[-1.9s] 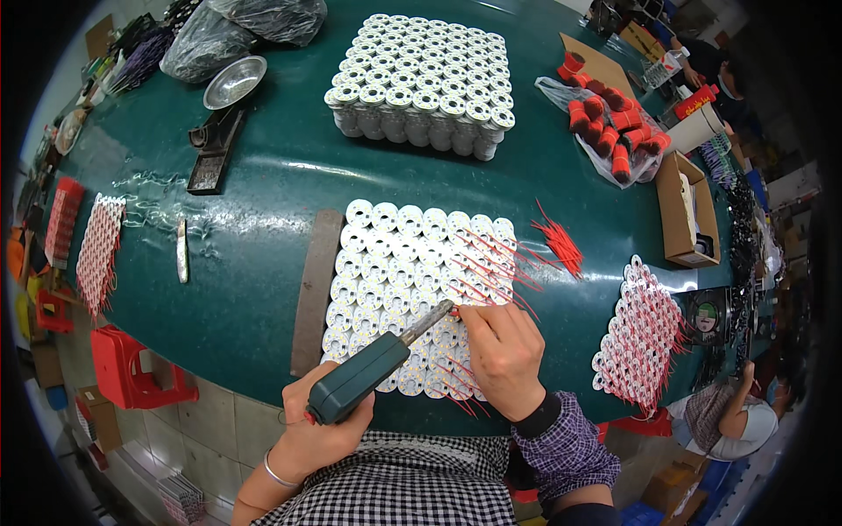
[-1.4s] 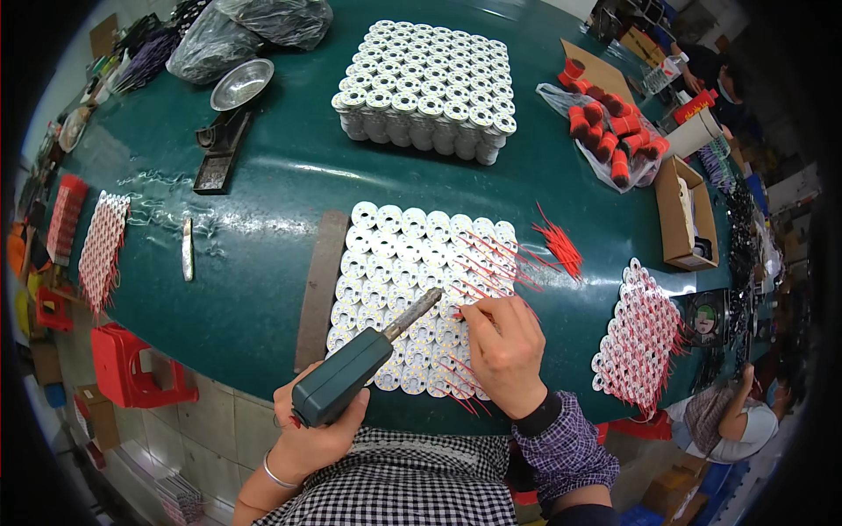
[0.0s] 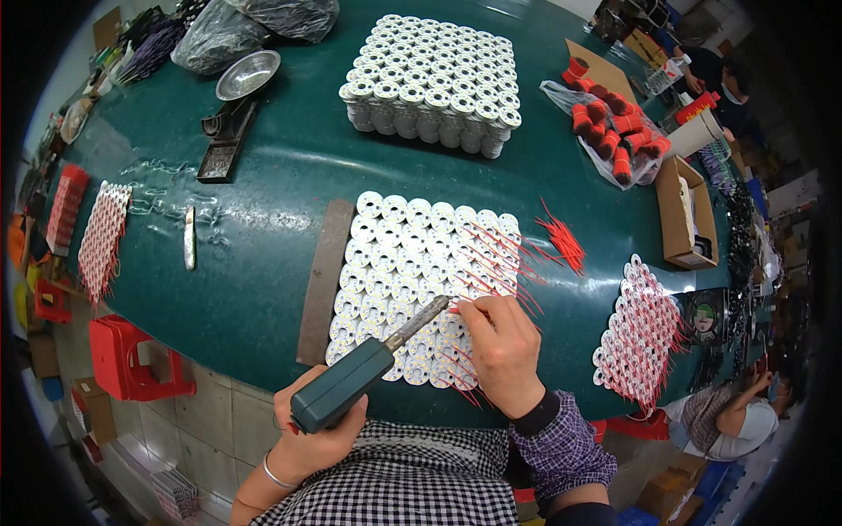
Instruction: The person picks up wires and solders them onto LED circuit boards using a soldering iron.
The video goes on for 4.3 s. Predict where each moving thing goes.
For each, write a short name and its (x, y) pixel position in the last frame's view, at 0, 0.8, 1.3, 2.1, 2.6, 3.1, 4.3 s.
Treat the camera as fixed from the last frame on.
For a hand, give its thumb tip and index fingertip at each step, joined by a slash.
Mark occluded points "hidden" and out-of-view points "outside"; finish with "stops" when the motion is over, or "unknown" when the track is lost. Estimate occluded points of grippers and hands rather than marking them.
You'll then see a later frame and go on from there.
green soldering gun: (349, 379) (362, 387) (364, 385) (342, 391) (358, 392) (334, 393) (365, 263)
small bunch of red wires: (455, 310) (460, 323) (461, 323) (451, 331) (451, 329) (450, 328) (454, 224)
left hand: (363, 399)/(357, 389) (374, 409)/(366, 391) (374, 405)/(366, 393) (359, 411)/(349, 394) (370, 413)/(359, 399) (357, 414)/(348, 401) (368, 297)/(364, 277)
right hand: (473, 327)/(467, 305) (481, 337)/(471, 325) (480, 339)/(471, 325) (468, 344)/(463, 334) (468, 343)/(462, 333) (468, 342)/(462, 332) (467, 233)/(464, 226)

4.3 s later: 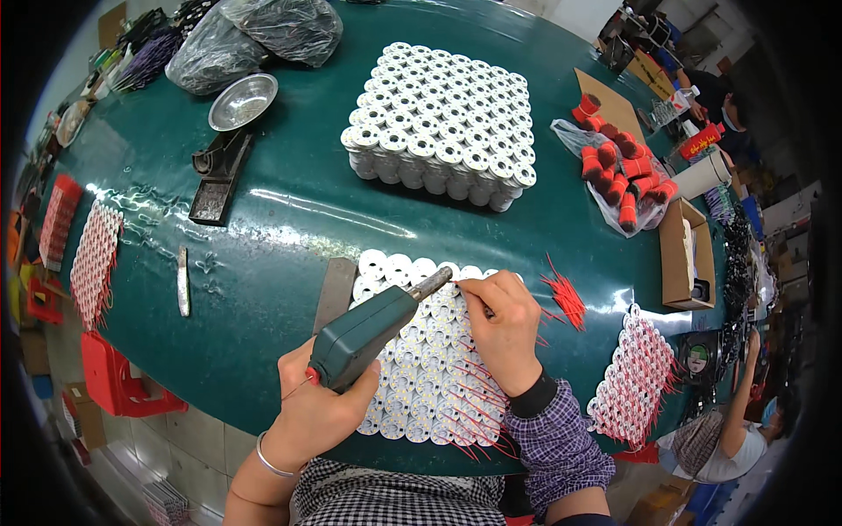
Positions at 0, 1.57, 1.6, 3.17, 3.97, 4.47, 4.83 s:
green soldering gun: (368, 331) (357, 337) (358, 337) (350, 341) (306, 367) (274, 392) (254, 411)
left hand: (371, 366)/(368, 345) (362, 369)/(358, 352) (362, 369)/(358, 352) (363, 374)/(357, 360) (343, 406)/(329, 386) (316, 424)/(300, 405) (304, 437)/(298, 430)

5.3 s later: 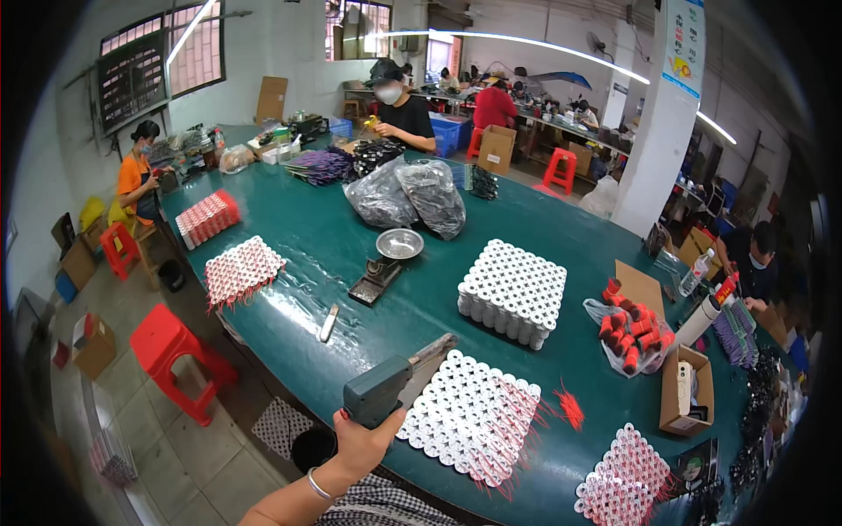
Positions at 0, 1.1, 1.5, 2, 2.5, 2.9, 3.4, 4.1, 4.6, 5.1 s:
green soldering gun: (382, 387) (381, 346) (361, 341) (350, 342) (360, 354) (352, 347) (357, 348) (357, 350) (369, 357) (370, 362)
left hand: (401, 413)/(394, 397) (397, 372)/(391, 355) (377, 367)/(372, 351) (370, 367)/(363, 351) (380, 378)/(373, 362) (371, 372)/(365, 356) (374, 372)/(367, 356) (373, 374)/(364, 355) (388, 383)/(381, 367) (383, 386)/(377, 371)
right hand: outside (568, 417)/(571, 416) (565, 395)/(571, 392) (561, 390)/(563, 389) (566, 375)/(567, 375) (590, 375)/(592, 374) (583, 404)/(586, 402) (577, 409)/(580, 407) (583, 412)/(586, 410) (586, 412)/(589, 411)

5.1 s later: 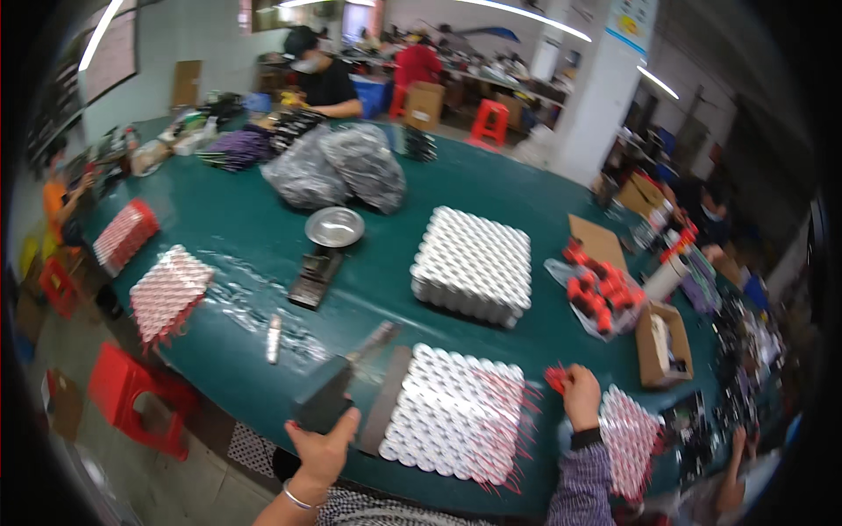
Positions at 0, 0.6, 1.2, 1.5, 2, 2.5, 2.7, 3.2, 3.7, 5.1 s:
green soldering gun: (328, 388) (304, 385) (308, 387) (300, 389) (316, 384) (374, 394) (394, 402) (409, 404) (407, 404) (395, 410)
small bunch of red wires: hidden (557, 374) (528, 371) (520, 377) (500, 379) (474, 382) (470, 385) (470, 387) (469, 386) (462, 390)
left hand: (351, 412)/(339, 396) (334, 411)/(318, 390) (336, 412)/(320, 390) (331, 412)/(315, 391) (342, 410)/(325, 380) (387, 422)/(378, 401) (401, 424)/(397, 411) (410, 423)/(407, 411) (409, 423)/(405, 414) (401, 430)/(397, 420)
right hand: (563, 378)/(567, 378) (562, 376)/(561, 374) (537, 369)/(536, 371) (531, 372)/(532, 374) (528, 370)/(527, 368) (486, 393)/(480, 382) (483, 396)/(477, 385) (482, 399)/(478, 386) (481, 401)/(476, 387) (473, 403)/(469, 390)

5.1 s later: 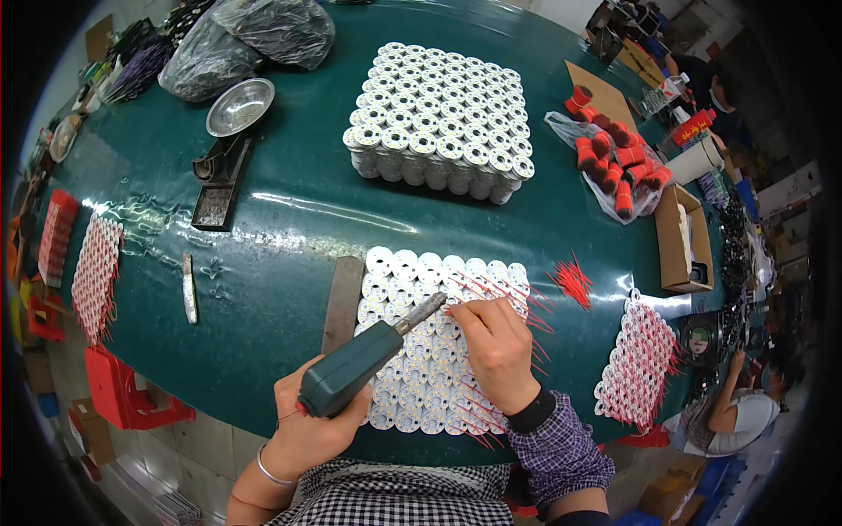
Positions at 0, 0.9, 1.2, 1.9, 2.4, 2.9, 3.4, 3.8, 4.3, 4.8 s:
green soldering gun: (357, 363) (364, 377) (366, 377) (347, 381) (351, 386) (359, 386) (334, 397) (350, 387) (357, 385) (343, 392)
small bunch of red wires: (449, 310) (454, 326) (455, 326) (458, 326) (447, 332) stops
left hand: (369, 392)/(362, 376) (372, 404)/(365, 388) (372, 404)/(365, 391) (362, 408)/(355, 394) (363, 411)/(356, 394) (364, 409)/(359, 395) (354, 420)/(344, 407) (364, 412)/(357, 397) (367, 408)/(362, 392) (363, 415)/(356, 399)
right hand: (466, 327)/(460, 311) (473, 341)/(467, 326) (474, 342)/(468, 326) (478, 345)/(471, 328) (466, 348)/(457, 336) (466, 348)/(458, 336) (469, 350)/(463, 340) (464, 349)/(457, 336) stops

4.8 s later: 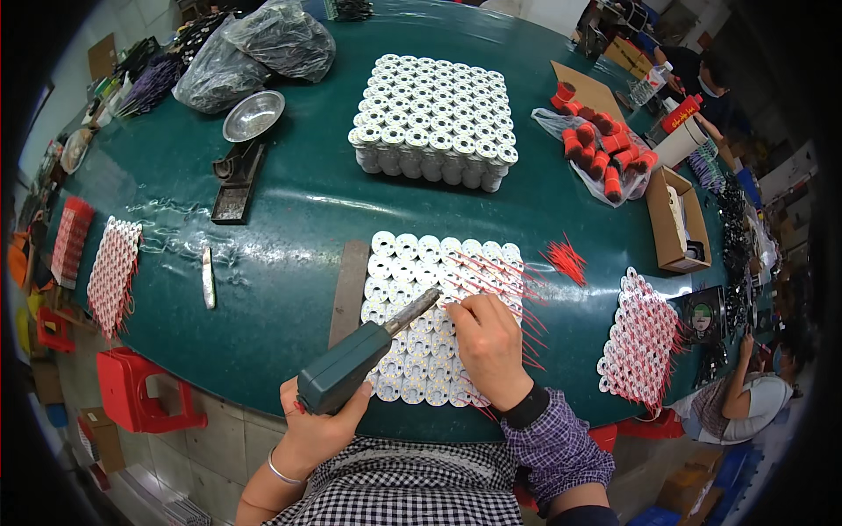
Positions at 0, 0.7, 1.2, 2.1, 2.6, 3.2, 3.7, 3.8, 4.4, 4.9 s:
green soldering gun: (350, 363) (363, 375) (365, 377) (360, 385) (338, 386) (328, 370) (341, 370) (335, 373) (337, 367) (321, 361)
small bunch of red wires: (447, 306) (450, 323) (454, 322) (446, 326) hidden hidden hidden hidden hidden hidden
left hand: (369, 385)/(362, 369) (375, 397)/(369, 381) (377, 399)/(370, 388) (369, 406)/(362, 393) (364, 407)/(352, 392) (351, 396)/(330, 367) (367, 401)/(327, 368) (357, 397)/(343, 384) (361, 395)/(348, 379) (348, 391)/(311, 367)
right hand: (460, 325)/(453, 309) (463, 336)/(459, 327) (466, 337)/(460, 327) (458, 338)/(453, 331) (459, 338)/(456, 331) (571, 254)/(573, 243) (575, 242)/(575, 238) (571, 243)/(572, 238) (581, 240)/(580, 236) (576, 238)/(574, 231)

